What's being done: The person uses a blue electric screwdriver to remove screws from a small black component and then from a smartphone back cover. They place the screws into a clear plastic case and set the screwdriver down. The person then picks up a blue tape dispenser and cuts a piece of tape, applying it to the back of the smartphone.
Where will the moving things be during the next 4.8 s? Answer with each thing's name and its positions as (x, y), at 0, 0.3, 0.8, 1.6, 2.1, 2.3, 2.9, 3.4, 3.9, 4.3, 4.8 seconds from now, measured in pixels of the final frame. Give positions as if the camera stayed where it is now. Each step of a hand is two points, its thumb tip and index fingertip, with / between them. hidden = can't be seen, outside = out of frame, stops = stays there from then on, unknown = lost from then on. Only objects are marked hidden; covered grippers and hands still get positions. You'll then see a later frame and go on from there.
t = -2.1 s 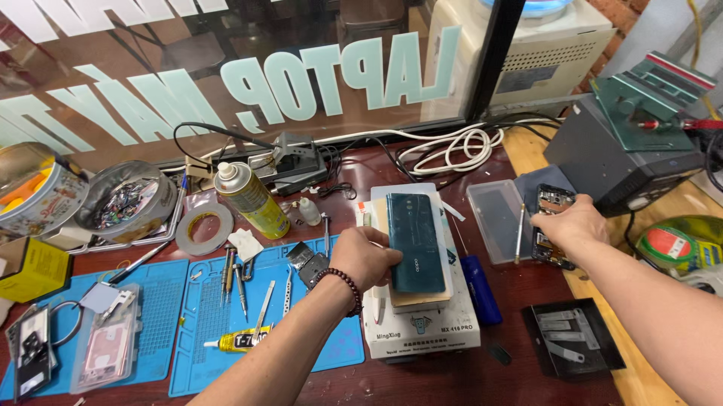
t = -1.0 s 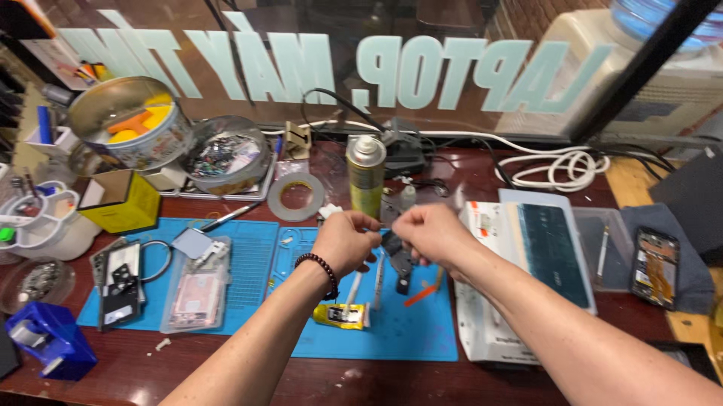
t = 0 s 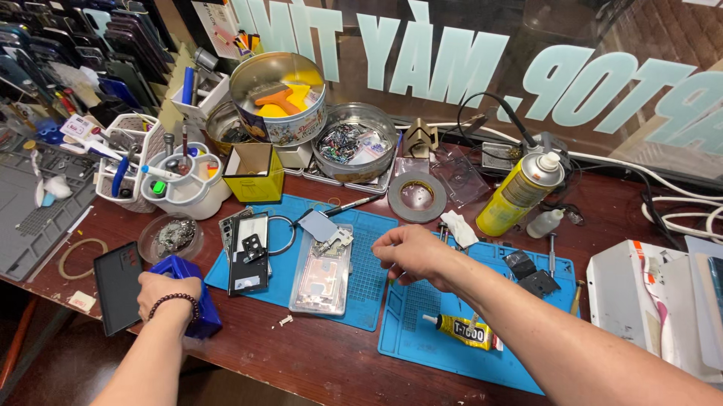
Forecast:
blue tape dispenser: (188, 295) (223, 232) (500, 236) outside outside (646, 272) (404, 202) (410, 187) (405, 192) (407, 184) (410, 186)
left hand: (194, 282)/(153, 280) (234, 225)/(190, 198) (519, 224)/(473, 201) outside outside (636, 213)/(648, 226) (401, 165)/(413, 172) (415, 165)/(409, 175) (391, 200)/(391, 199) (411, 227)/(401, 207) (411, 221)/(406, 216)
right hand: (374, 254)/(375, 257) (371, 247)/(369, 245) (536, 237)/(527, 207) outside outside (683, 281)/(646, 233) (433, 209)/(423, 216) (413, 210)/(410, 214) (412, 208)/(415, 214) (410, 209)/(408, 209) (420, 209)/(415, 212)

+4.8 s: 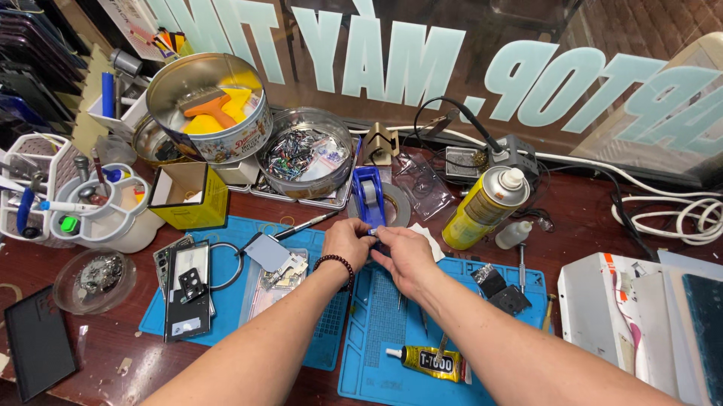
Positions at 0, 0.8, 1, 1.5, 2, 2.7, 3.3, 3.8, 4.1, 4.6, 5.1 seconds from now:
piece of clear tape: hidden hidden (378, 255) (473, 270) (647, 353) outside (714, 378) (696, 378) (686, 375) (673, 368) (679, 372)
left hand: (373, 238)/(369, 233) (372, 239)/(367, 229) (370, 240)/(366, 229) (472, 260)/(474, 272) (637, 345)/(628, 345) (721, 353)/(704, 340) (674, 356)/(669, 347) (688, 375)/(662, 366) (671, 367)/(649, 359) (655, 354)/(635, 352) (656, 356)/(638, 355)
right hand: (382, 226)/(377, 229) (378, 240)/(373, 242) (378, 250)/(375, 252) (463, 275)/(455, 270) (662, 379)/(642, 363) outside outside outside/(715, 386) (718, 384)/(710, 383) (711, 381)/(711, 383) (721, 388)/(720, 389)

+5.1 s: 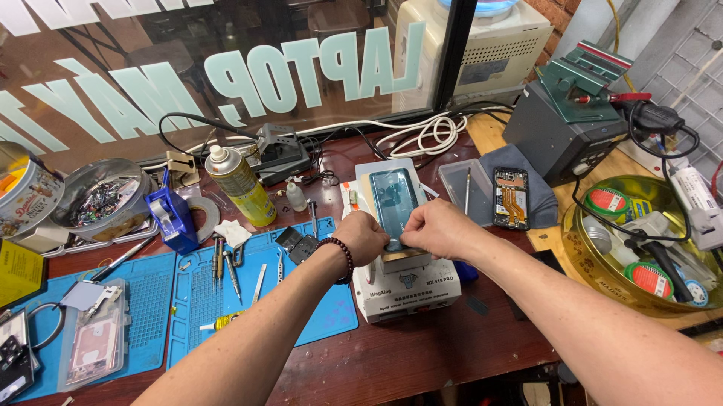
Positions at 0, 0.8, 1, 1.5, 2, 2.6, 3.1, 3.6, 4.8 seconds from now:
right hand: (404, 240)/(411, 241) (404, 242)/(411, 242) (404, 242)/(410, 242) (404, 242)/(410, 243) (402, 240)/(409, 242) (403, 239)/(407, 242) (399, 238)/(405, 240) (399, 240)/(405, 240) (414, 229)/(427, 235)

